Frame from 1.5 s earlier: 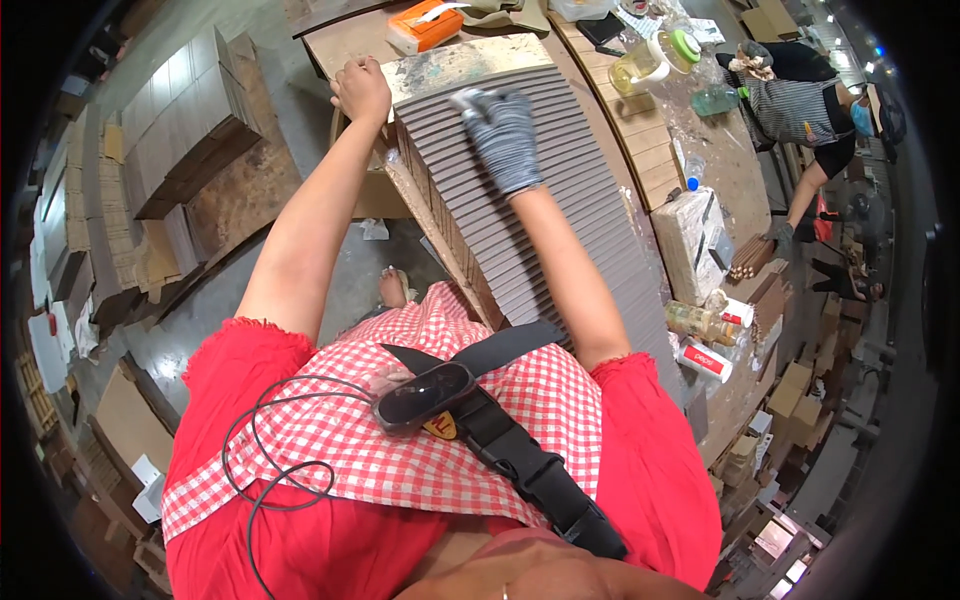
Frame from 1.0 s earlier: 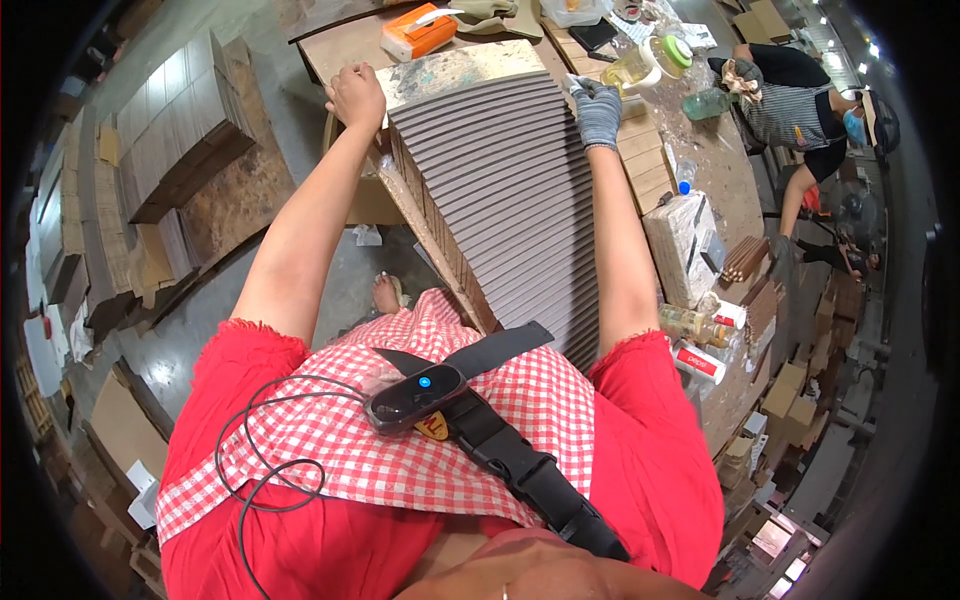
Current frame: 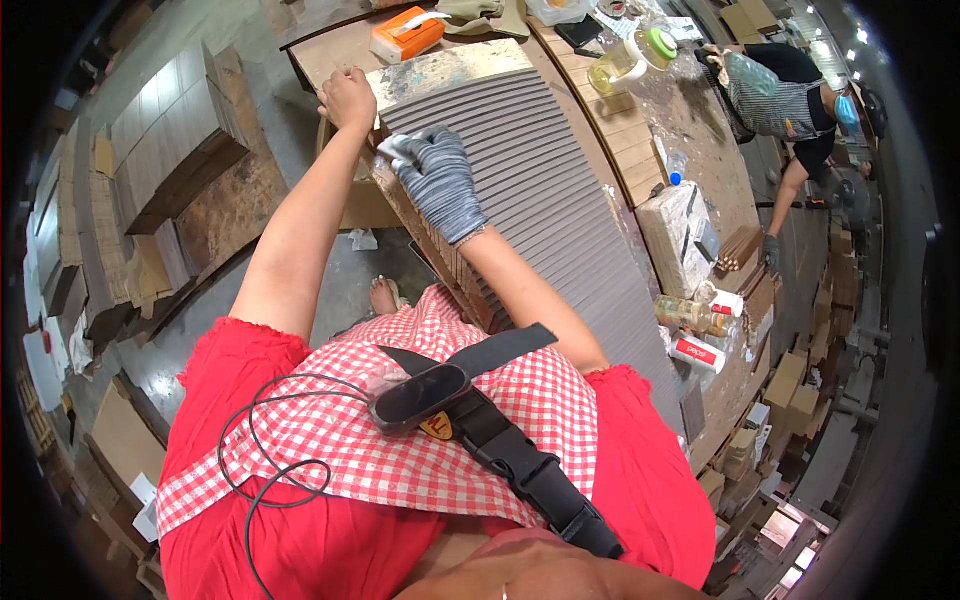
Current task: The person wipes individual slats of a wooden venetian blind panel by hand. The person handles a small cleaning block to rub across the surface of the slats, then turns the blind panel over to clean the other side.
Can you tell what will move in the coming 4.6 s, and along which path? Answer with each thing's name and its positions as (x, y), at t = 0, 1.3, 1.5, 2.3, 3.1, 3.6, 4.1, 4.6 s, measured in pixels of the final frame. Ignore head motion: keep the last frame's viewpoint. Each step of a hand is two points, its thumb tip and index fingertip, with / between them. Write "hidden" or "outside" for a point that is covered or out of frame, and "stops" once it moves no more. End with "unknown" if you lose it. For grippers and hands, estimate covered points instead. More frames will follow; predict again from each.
small white cleaning pad: (394, 148) (633, 141) (635, 157) (583, 119) (430, 104) (459, 110) (567, 114) (644, 112)
left hand: (357, 71)/(350, 74) (384, 46)/(372, 52) (389, 54)/(377, 59) (360, 47)/(348, 53) (383, 16)/(374, 22) (407, 18)/(395, 24) (434, 7)/(417, 16) (422, 9)/(408, 16)
right hand: (404, 165)/(402, 145) (648, 145)/(641, 138) (646, 160)/(641, 151) (586, 126)/(589, 119) (439, 125)/(439, 104) (464, 131)/(464, 115) (569, 135)/(568, 113) (647, 119)/(648, 108)

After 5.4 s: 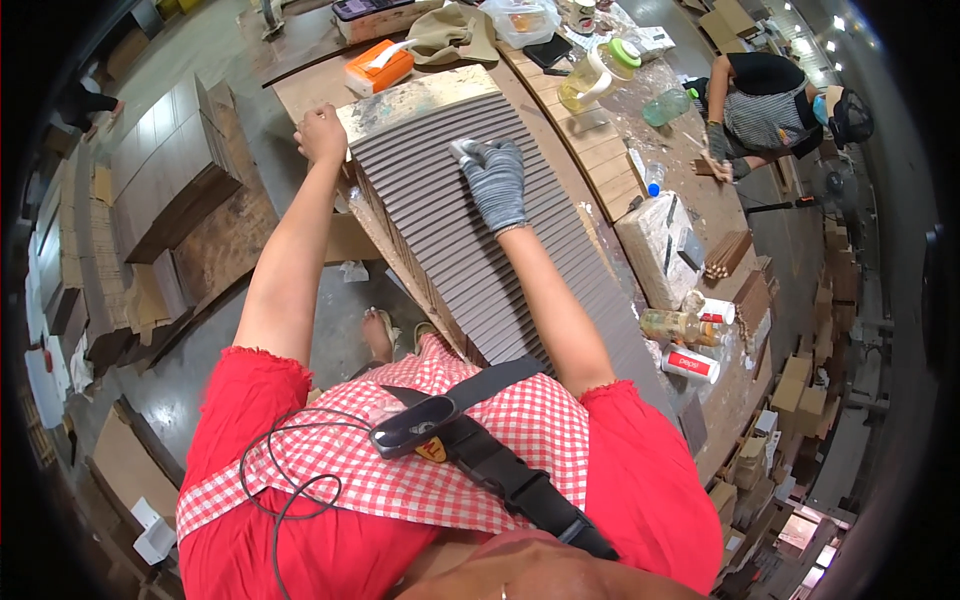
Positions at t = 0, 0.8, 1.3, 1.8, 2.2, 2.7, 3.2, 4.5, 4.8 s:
small white cleaning pad: (462, 150) (465, 155) (522, 140) (380, 202) (381, 203) (390, 207) (422, 194) (423, 200) (373, 237)
right hand: (464, 159)/(467, 147) (470, 170)/(469, 156) (520, 146)/(524, 139) (388, 221)/(389, 204) (392, 219)/(386, 205) (400, 224)/(395, 210) (427, 213)/(424, 198) (431, 214)/(429, 201) (383, 253)/(378, 237)

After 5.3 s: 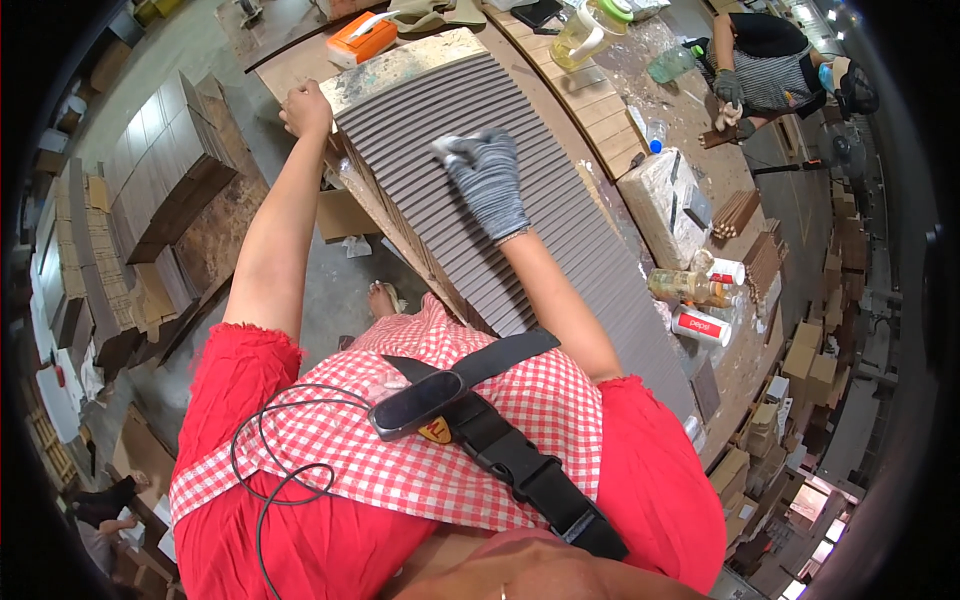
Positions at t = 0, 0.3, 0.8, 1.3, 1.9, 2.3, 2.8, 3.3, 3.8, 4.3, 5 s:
small white cleaning pad: (446, 147) (431, 158) (566, 104) (496, 134) (385, 201) (373, 210) (509, 135) (555, 127) (521, 144) (381, 229) (448, 181)
right hand: (450, 160)/(451, 147) (440, 176)/(433, 164) (560, 104)/(566, 103) (502, 136)/(504, 128) (400, 215)/(393, 198) (384, 229)/(379, 211) (511, 146)/(514, 136) (549, 129)/(556, 128) (521, 155)/(525, 145) (394, 244)/(383, 228) (457, 196)/(449, 185)

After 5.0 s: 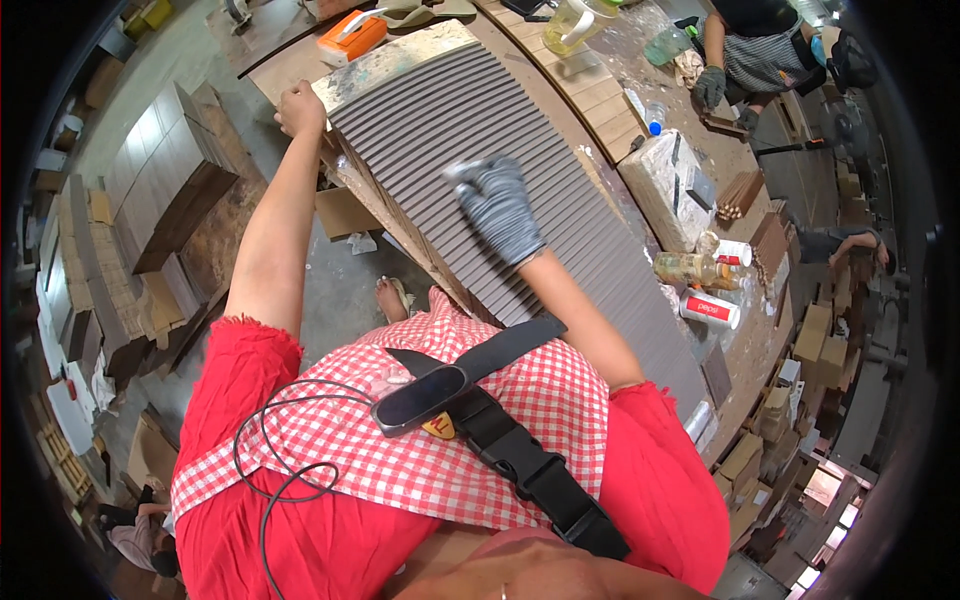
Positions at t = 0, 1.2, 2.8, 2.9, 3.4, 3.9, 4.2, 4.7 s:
small white cleaning pad: (456, 174) (563, 126) (460, 192) (504, 163) (577, 133) (492, 176) (451, 191) (414, 239)
right hand: (465, 190)/(456, 178) (561, 128)/(567, 127) (463, 214)/(460, 198) (508, 184)/(504, 171) (574, 131)/(578, 129) (492, 194)/(495, 179) (460, 205)/(455, 189) (427, 257)/(414, 240)

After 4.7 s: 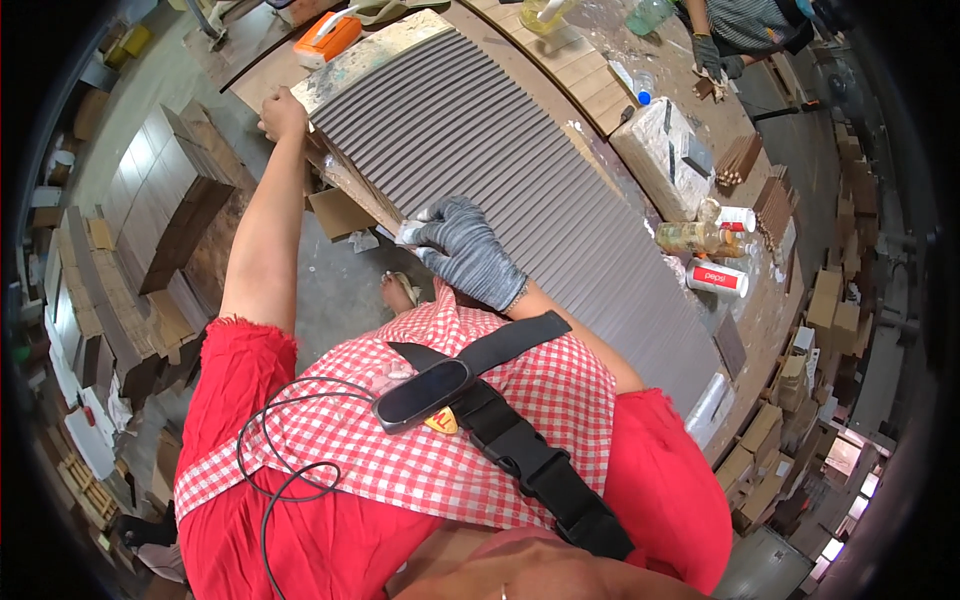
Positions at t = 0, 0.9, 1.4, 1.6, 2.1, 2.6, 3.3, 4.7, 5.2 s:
small white cleaning pad: (410, 234) (406, 224) (437, 191) (486, 153) (555, 111) (532, 109) (389, 237) (504, 154) (505, 146)
left hand: (283, 89)/(282, 97) (263, 91)/(263, 100) (262, 91)/(260, 98) (260, 94)/(258, 101) (262, 92)/(259, 99) (261, 93)/(261, 101) (254, 104)/(253, 111) stops
right hand: (423, 253)/(410, 235) (422, 242)/(411, 229) (449, 213)/(441, 198) (492, 173)/(487, 158) (555, 118)/(551, 106) (539, 115)/(535, 104) (407, 249)/(394, 235) (502, 179)/(496, 164) (507, 166)/(503, 150)

